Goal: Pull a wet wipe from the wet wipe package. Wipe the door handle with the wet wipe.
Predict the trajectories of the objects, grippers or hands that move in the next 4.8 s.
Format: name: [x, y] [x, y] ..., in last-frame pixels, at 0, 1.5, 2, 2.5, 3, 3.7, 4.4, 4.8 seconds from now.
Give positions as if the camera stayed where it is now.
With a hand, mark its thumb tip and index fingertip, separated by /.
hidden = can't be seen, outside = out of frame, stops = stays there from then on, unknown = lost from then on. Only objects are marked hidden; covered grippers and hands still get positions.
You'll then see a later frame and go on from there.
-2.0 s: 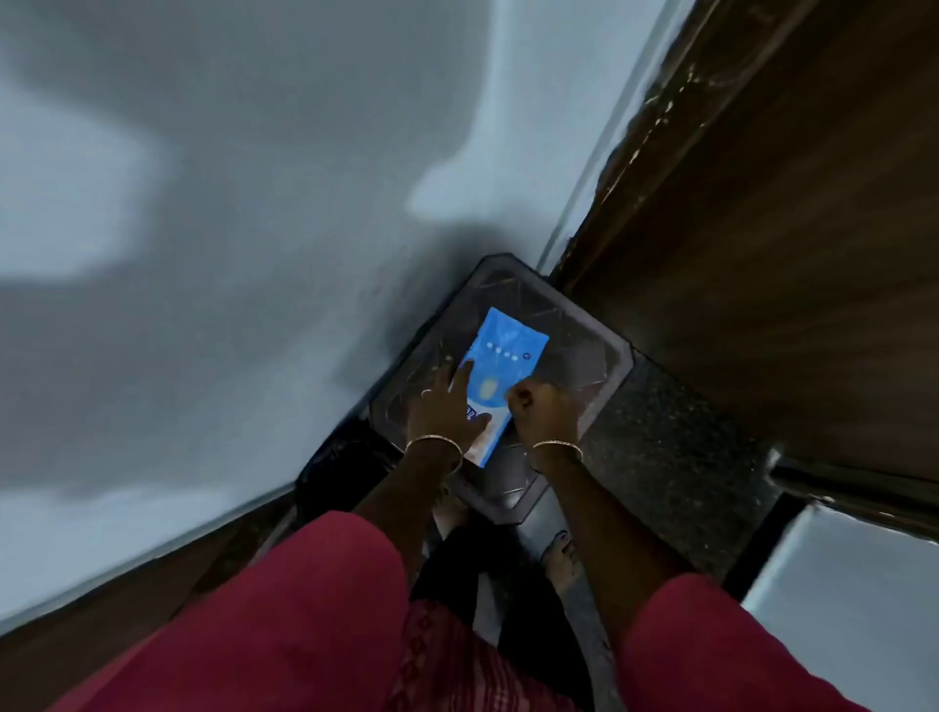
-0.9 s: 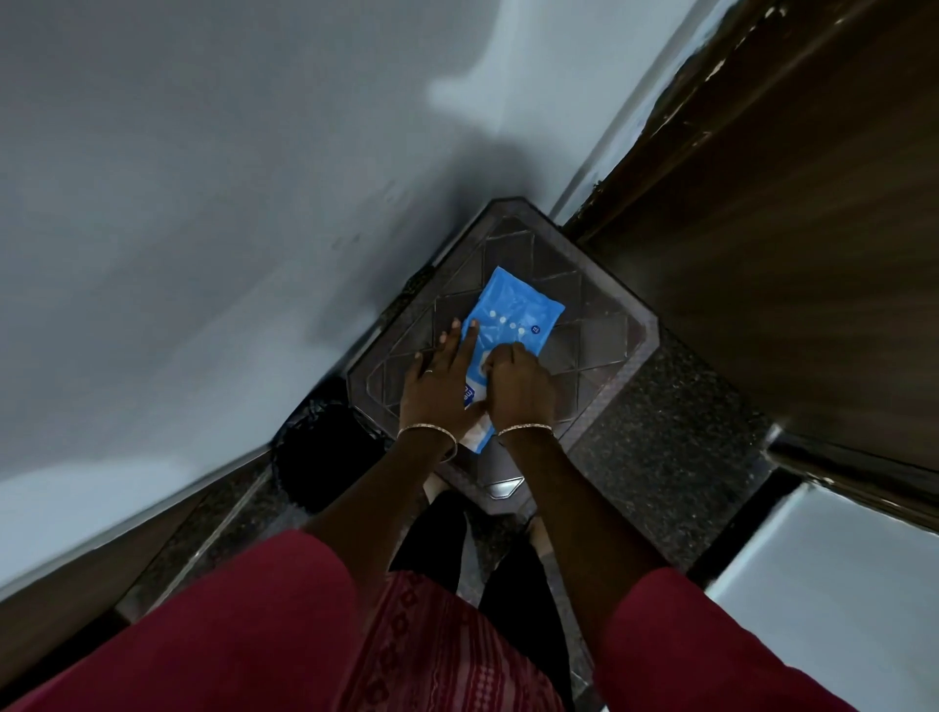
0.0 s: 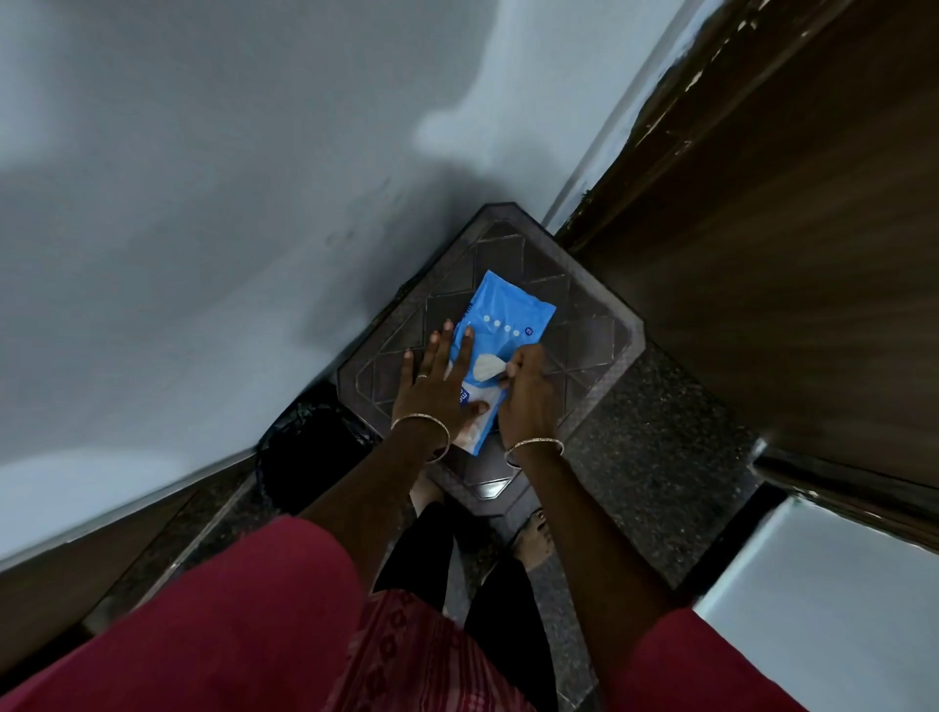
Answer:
white wet wipe: [491, 367] [491, 366] [512, 361] [551, 368] [628, 396] outside hidden outside
left hand: [489, 400]/[465, 328] [485, 403]/[475, 336] [482, 402]/[473, 334] [482, 407]/[474, 333] [603, 349]/[620, 364] outside outside outside
right hand: [508, 371]/[513, 365] [508, 365]/[507, 365] [543, 356]/[534, 354] [594, 362]/[592, 351] [698, 349]/[632, 344] outside unknown

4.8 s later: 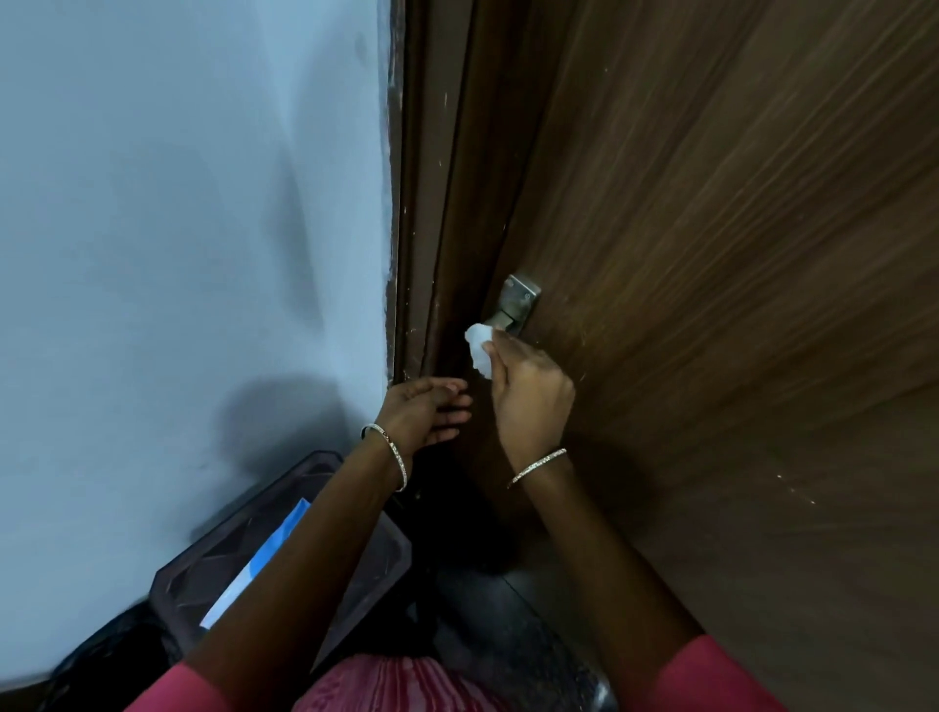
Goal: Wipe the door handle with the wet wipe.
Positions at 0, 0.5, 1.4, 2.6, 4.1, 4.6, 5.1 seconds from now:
white wet wipe: [480, 348] [495, 363] [521, 394] [512, 393] [498, 299] [502, 284] [504, 281]
left hand: [452, 388]/[466, 386] [463, 380]/[478, 378] [466, 364]/[484, 388] [486, 371]/[499, 390] [497, 298]/[505, 315] [500, 283]/[504, 305] [504, 276]/[511, 293]
right hand: [489, 350]/[495, 336] [511, 359]/[514, 345] [530, 377]/[537, 367] [512, 366]/[502, 372] [527, 372]/[529, 354] stops

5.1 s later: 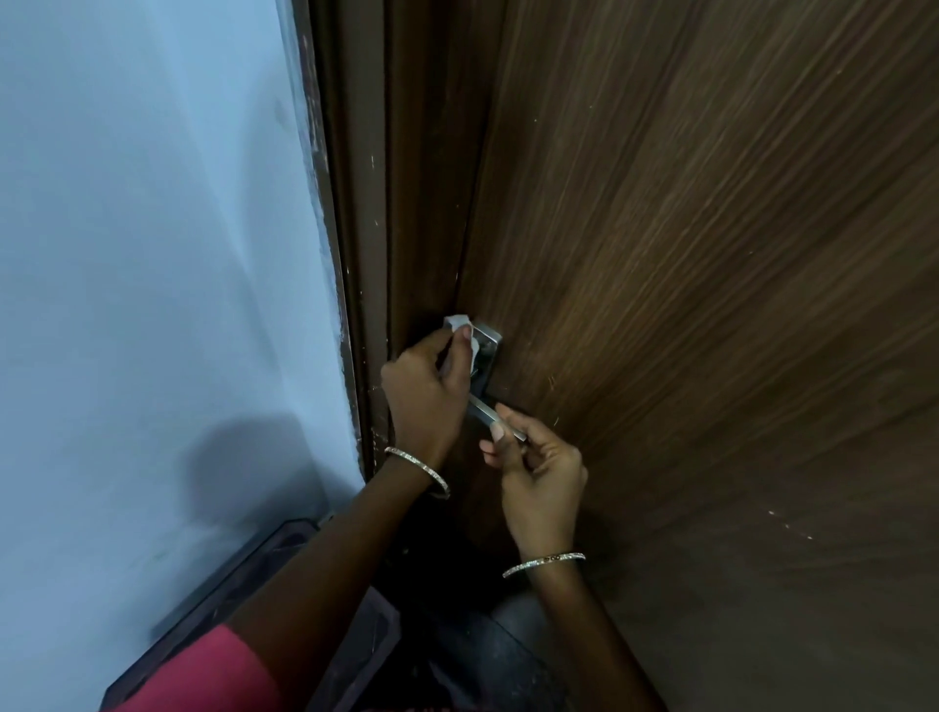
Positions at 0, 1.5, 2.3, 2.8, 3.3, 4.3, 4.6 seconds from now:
white wet wipe: [462, 330] [456, 394] [454, 396] [460, 369] [461, 392] [451, 400] [480, 419]
left hand: [461, 325]/[471, 342] [465, 360]/[461, 363] [459, 366]/[459, 367] [470, 365]/[464, 367] [452, 358]/[462, 366] [451, 380]/[450, 381] [489, 422]/[507, 432]
right hand: [499, 427]/[499, 406] [499, 427]/[500, 408] [499, 427]/[501, 407] [498, 427]/[500, 408] [498, 426]/[499, 407] [503, 436]/[504, 406] [524, 424]/[499, 412]

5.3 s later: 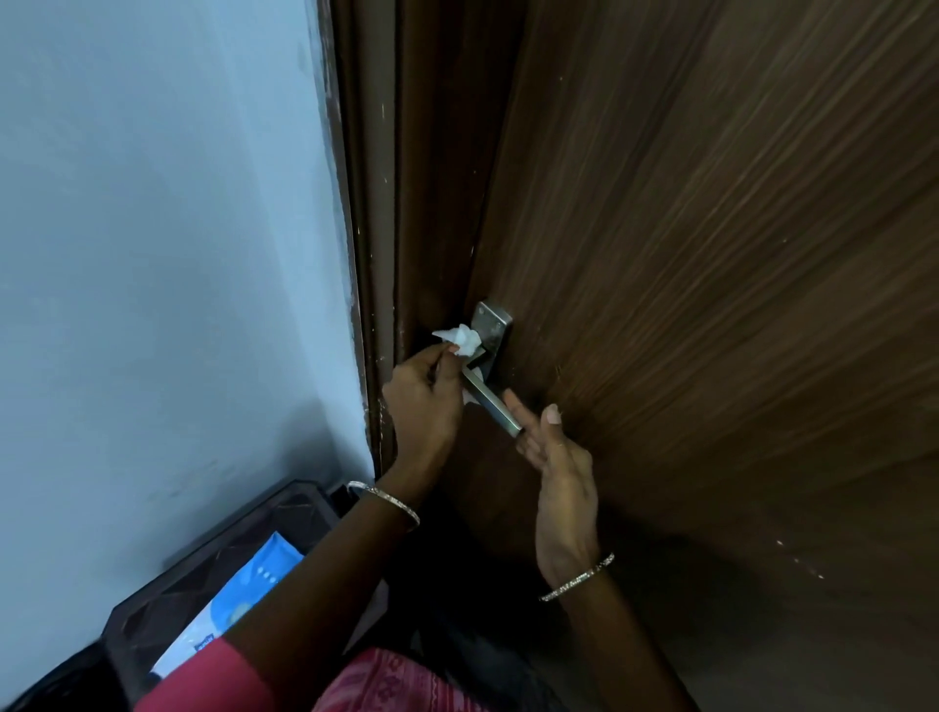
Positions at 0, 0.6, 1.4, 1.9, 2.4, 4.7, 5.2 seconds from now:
white wet wipe: [461, 345] [448, 354] [443, 368] [438, 370] [450, 343] [472, 311] [466, 309]
left hand: [451, 347]/[463, 341] [439, 365]/[436, 337] [464, 387]/[472, 376] [464, 381]/[466, 370] [450, 374]/[465, 353] [495, 348]/[514, 349] [493, 332]/[509, 345]

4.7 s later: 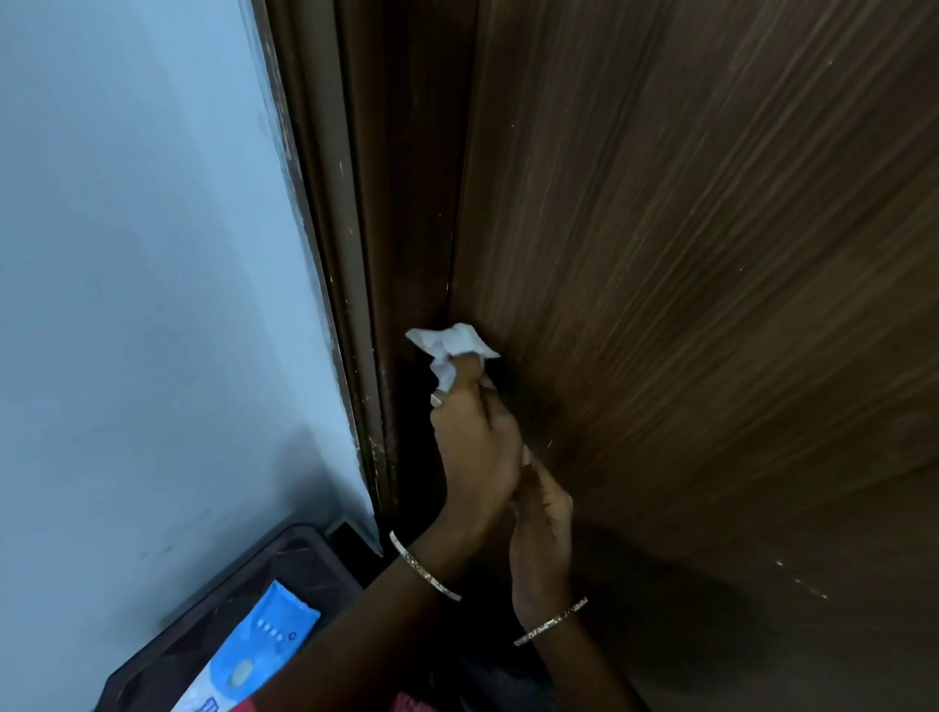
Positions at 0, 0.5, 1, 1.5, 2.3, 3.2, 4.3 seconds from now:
white wet wipe: [452, 346] [446, 345] [456, 339] [466, 379] [441, 372] [495, 448] [466, 413]
left hand: [477, 381]/[497, 381] [474, 366]/[492, 377] [478, 374]/[489, 371] [477, 389]/[479, 398] [420, 428]/[433, 410] [419, 407]/[429, 391] [449, 389]/[441, 380]

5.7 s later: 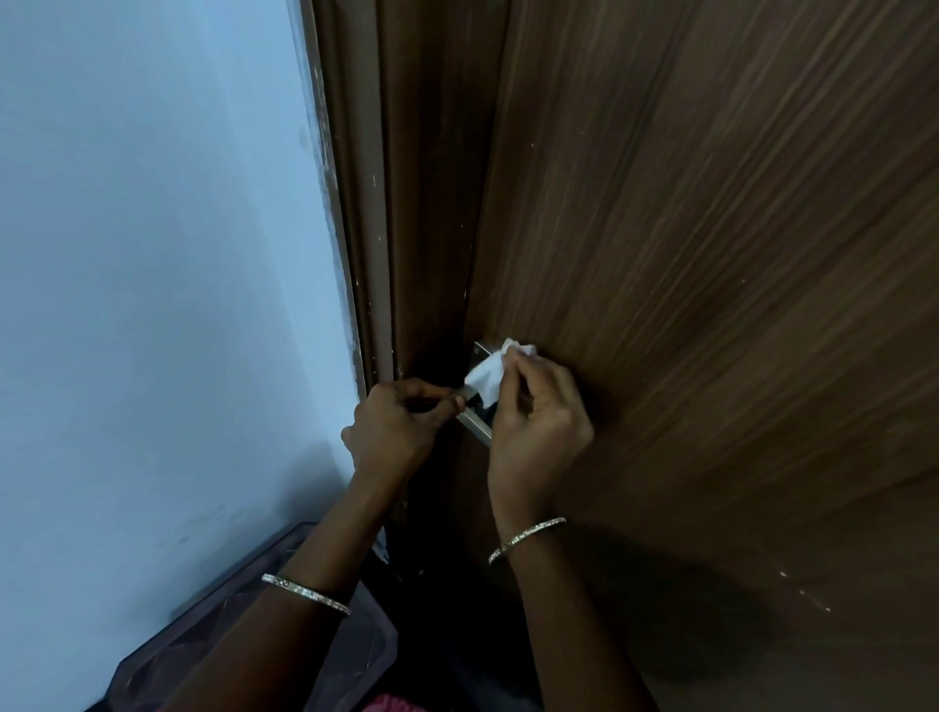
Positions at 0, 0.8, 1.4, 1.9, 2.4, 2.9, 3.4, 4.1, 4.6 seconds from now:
white wet wipe: [494, 371] [478, 371] [463, 345] [482, 397] [475, 390] [482, 412] [491, 426] [454, 386] [450, 433]
left hand: [462, 388]/[453, 389] [462, 393]/[454, 394] [450, 395]/[452, 395] [459, 398]/[453, 396] [460, 397]/[454, 394] [459, 395]/[453, 393] [461, 400]/[457, 397] [458, 399]/[454, 396] [451, 438]/[465, 438]
right hand: [513, 363]/[514, 349] [499, 379]/[499, 377] [464, 362]/[462, 340] [498, 409]/[505, 394] [496, 401]/[501, 396] [491, 409]/[477, 407] [496, 422]/[488, 417] [462, 423]/[455, 412] [461, 446]/[451, 437]

